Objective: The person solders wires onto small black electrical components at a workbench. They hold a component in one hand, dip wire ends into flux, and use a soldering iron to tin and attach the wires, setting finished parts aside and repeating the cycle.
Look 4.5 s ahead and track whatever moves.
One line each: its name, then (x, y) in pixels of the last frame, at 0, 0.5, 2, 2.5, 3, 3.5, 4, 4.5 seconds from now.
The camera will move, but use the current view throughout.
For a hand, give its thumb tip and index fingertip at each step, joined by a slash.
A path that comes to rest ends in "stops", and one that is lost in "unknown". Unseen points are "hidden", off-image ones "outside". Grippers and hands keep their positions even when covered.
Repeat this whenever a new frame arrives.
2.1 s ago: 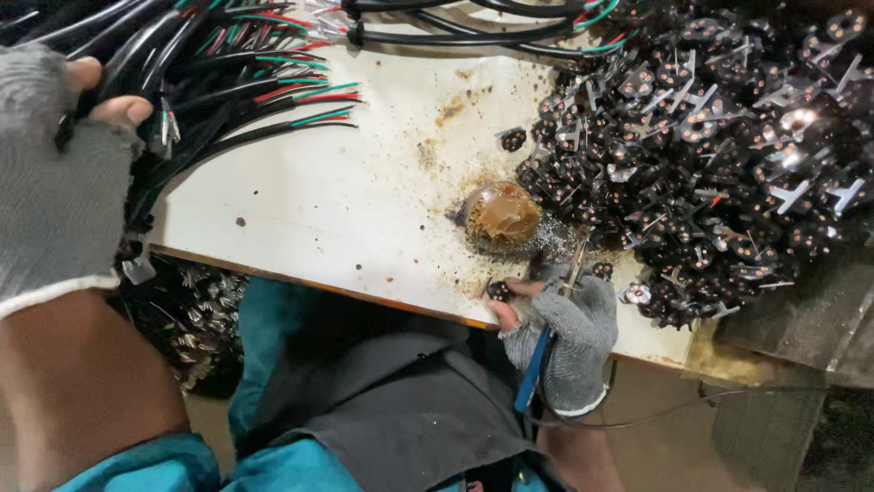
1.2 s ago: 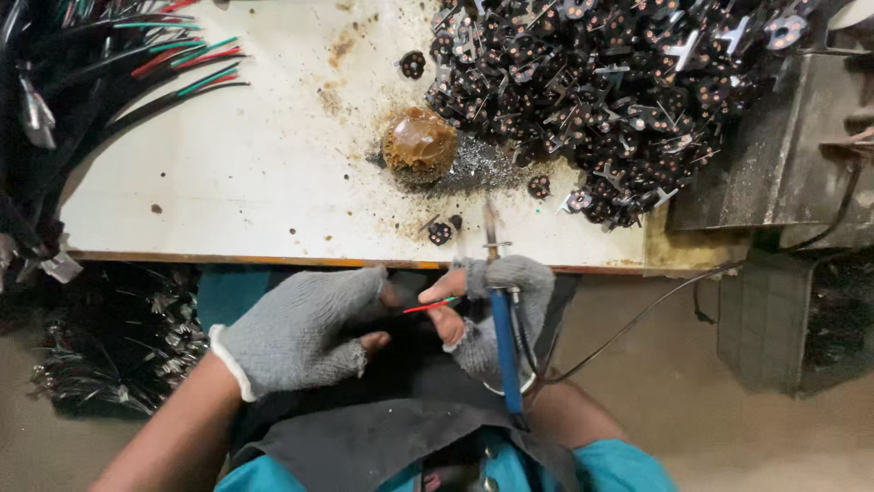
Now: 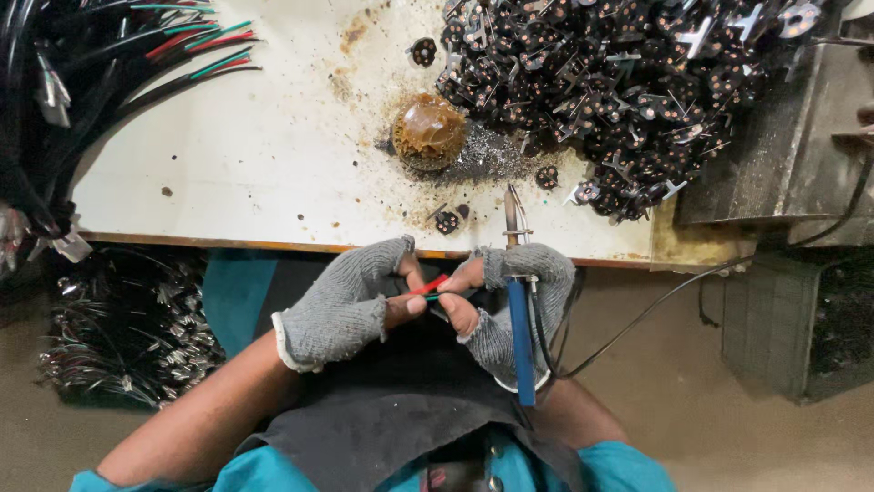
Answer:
blue-handled soldering iron: (518, 303) (519, 299) (524, 285) (523, 252) (511, 255) (500, 254) (546, 267) (508, 308)
black cable with red and green wires: (415, 294) (407, 276) (397, 278) (334, 172) (347, 172) (360, 161) (400, 232) (410, 240)
left hand: (421, 310)/(409, 304) (426, 283)/(415, 282) (429, 290)/(419, 273) (384, 173)/(362, 173) (388, 175)/(371, 171) (395, 163)/(378, 158) (411, 245)/(406, 231) (413, 255)/(413, 231)
right hand: (446, 296)/(496, 264) (437, 289)/(449, 280) (452, 281)/(464, 270) (469, 215)/(503, 211) (463, 224)/(471, 216) (443, 241)/(467, 224) (526, 276)/(512, 237) (476, 293)/(485, 276)

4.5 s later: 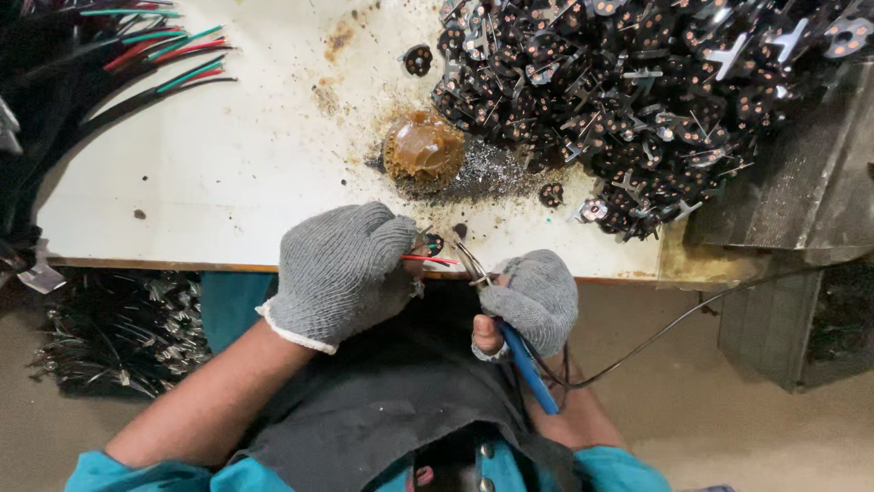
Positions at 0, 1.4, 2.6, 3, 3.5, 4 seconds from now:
blue-handled soldering iron: (508, 331) (499, 328) (493, 326) (493, 325) (499, 330) (490, 332)
right hand: (475, 314)/(485, 295) (469, 306)/(470, 282) (461, 313)/(467, 290) (464, 312)/(467, 292) (472, 310)/(469, 292) (463, 316)/(467, 301)

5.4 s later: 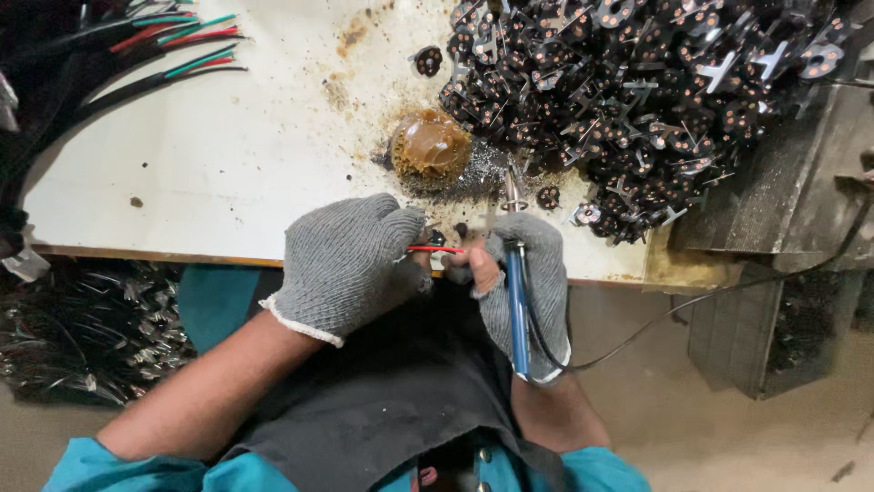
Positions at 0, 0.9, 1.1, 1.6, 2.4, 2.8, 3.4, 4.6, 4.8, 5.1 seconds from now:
blue-handled soldering iron: (516, 280) (515, 263) (520, 269) (520, 286) (528, 302) (559, 287) (541, 283) (490, 281) (484, 278) (483, 276)
black cable with red and green wires: (412, 249) (415, 249) (415, 249) (424, 268) (404, 277) (350, 221) (357, 177) (408, 249) stops
small round black component: (434, 239) (437, 240) (436, 239) (438, 258) (420, 223) (362, 159) (373, 131) (422, 245) stops
left hand: (418, 259)/(404, 241) (424, 262)/(411, 238) (419, 265)/(410, 240) (416, 283)/(418, 269) (426, 292)/(413, 281) (389, 229)/(368, 228) (391, 184)/(374, 179) (404, 277)/(398, 252) (404, 276)/(401, 251) (407, 270)/(402, 249)
right hand: (478, 250)/(488, 246) (456, 249)/(499, 220) (463, 245)/(511, 218) (457, 260)/(478, 265) (457, 280)/(460, 276) (492, 255)/(535, 252) (480, 251)/(545, 257) (426, 281)/(445, 233) (429, 261)/(437, 232) (432, 263)/(436, 230)

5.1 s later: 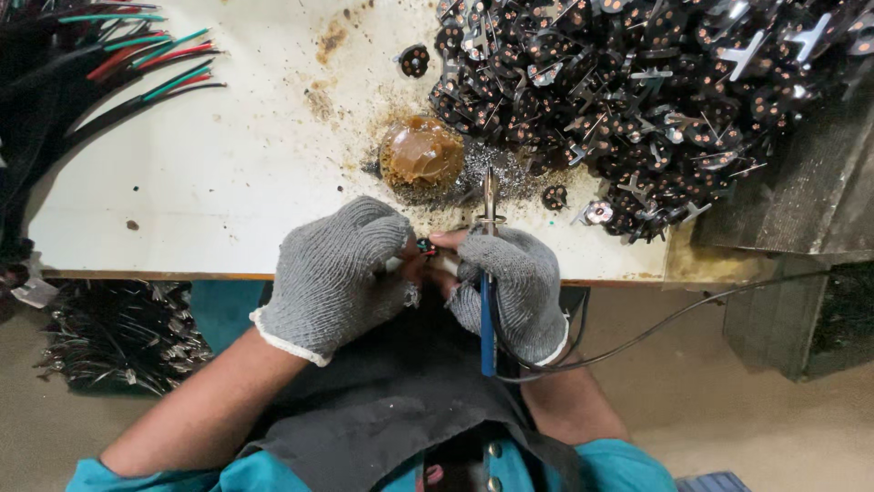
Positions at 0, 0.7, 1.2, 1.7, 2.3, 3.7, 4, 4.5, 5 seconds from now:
blue-handled soldering iron: (489, 280) (488, 282) (499, 332) (492, 339) (501, 335) (537, 328) (615, 285) (567, 289) (520, 297)
small round black component: (553, 197) (553, 197) (553, 197) (553, 197) (553, 197) (553, 197) (553, 197) (487, 237) (465, 259)
left hand: (410, 276)/(403, 256) (415, 259)/(401, 249) (418, 259)/(407, 251) (422, 265)/(412, 245) (426, 269)/(408, 253) (425, 275)/(411, 252) (426, 277)/(411, 257) (428, 279)/(411, 256) (429, 288)/(413, 258)
right hand: (436, 267)/(437, 234) (435, 274)/(439, 234) (468, 312)/(462, 289) (465, 320)/(457, 298) (476, 315)/(467, 291) (490, 321)/(504, 282) (579, 225)/(590, 234) (523, 242)/(559, 248) (475, 261)/(477, 253)

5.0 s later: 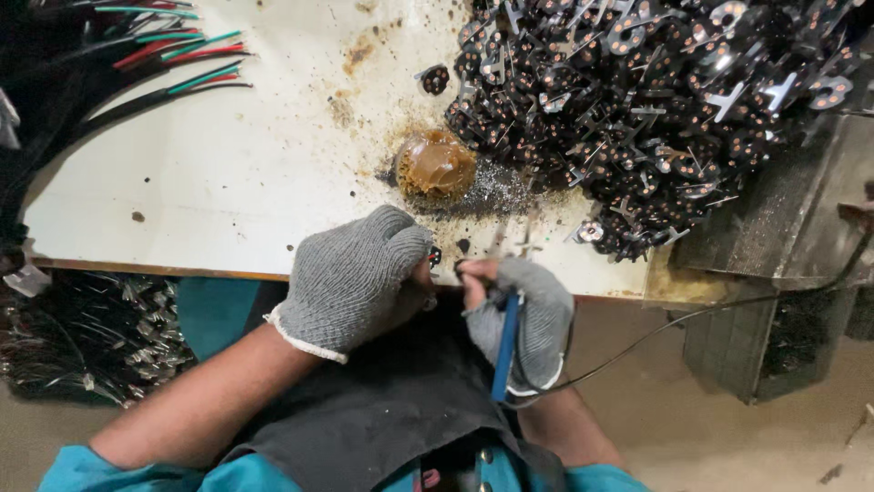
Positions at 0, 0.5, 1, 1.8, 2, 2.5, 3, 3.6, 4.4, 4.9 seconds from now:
blue-handled soldering iron: (513, 307) (503, 295) (491, 312) (490, 289) (489, 297) (488, 292) (537, 302) (522, 341) (536, 370) (522, 324)
black cable with red and green wires: hidden hidden hidden hidden hidden outside (369, 285) (397, 334) (444, 325) (409, 312)
small round black component: (463, 269) (467, 251) (466, 251) (450, 259) (442, 256) (440, 248) stops
left hand: (426, 296)/(414, 266) (424, 259)/(411, 255) (422, 273)/(422, 253) (483, 347)/(469, 309) (139, 149)/(116, 123) outside (339, 314)/(341, 288) (398, 373)/(424, 299) (446, 338)/(447, 338) (429, 327)/(424, 314)
right hand: (471, 272)/(475, 264) (462, 259)/(475, 246) (474, 292)/(463, 284) (458, 283)/(457, 272) (451, 274)/(448, 265) (440, 260)/(458, 250) (454, 290)/(485, 250) (447, 328)/(487, 300) (464, 327)/(464, 339) (440, 329)/(454, 294)

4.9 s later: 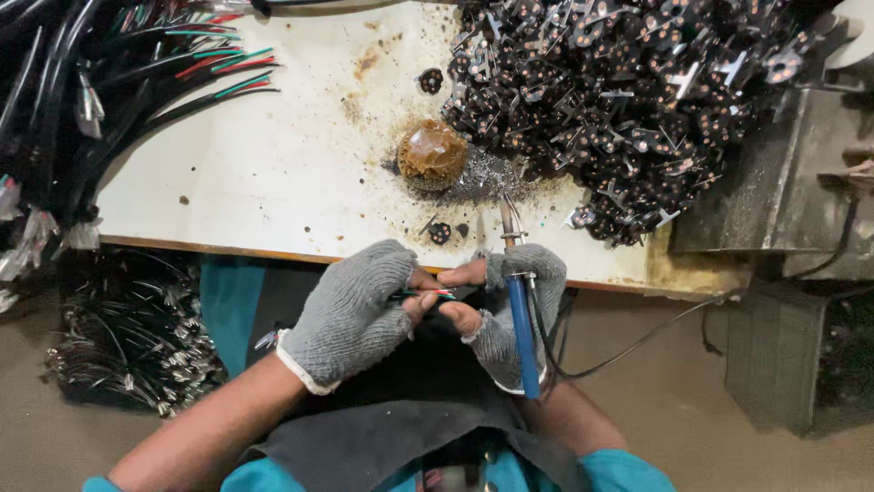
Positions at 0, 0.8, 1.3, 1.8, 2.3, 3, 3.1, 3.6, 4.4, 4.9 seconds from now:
blue-handled soldering iron: (519, 303) (509, 329) (523, 308) (509, 298) (515, 290) (491, 277) (488, 276) (521, 280) (494, 327) (481, 344)
black cable with red and green wires: (412, 292) (389, 319) (399, 291) (402, 273) (376, 246) (360, 171) (362, 167) (404, 251) (416, 252) (422, 253)
left hand: (430, 306)/(427, 295) (399, 337)/(398, 310) (433, 306)/(426, 290) (426, 284)/(397, 275) (403, 246)/(384, 241) (391, 177)/(378, 173) (391, 172)/(379, 165) (413, 262)/(406, 249) (422, 258)/(400, 254) (424, 265)/(406, 251)
right hand: (441, 308)/(455, 278) (439, 313)/(457, 300) (455, 296)/(488, 277) (434, 281)/(452, 286) (464, 251)/(472, 250) (449, 257)/(458, 230) (443, 257)/(457, 229) (495, 297)/(491, 257) (468, 309)/(469, 292) (462, 310)/(458, 298)

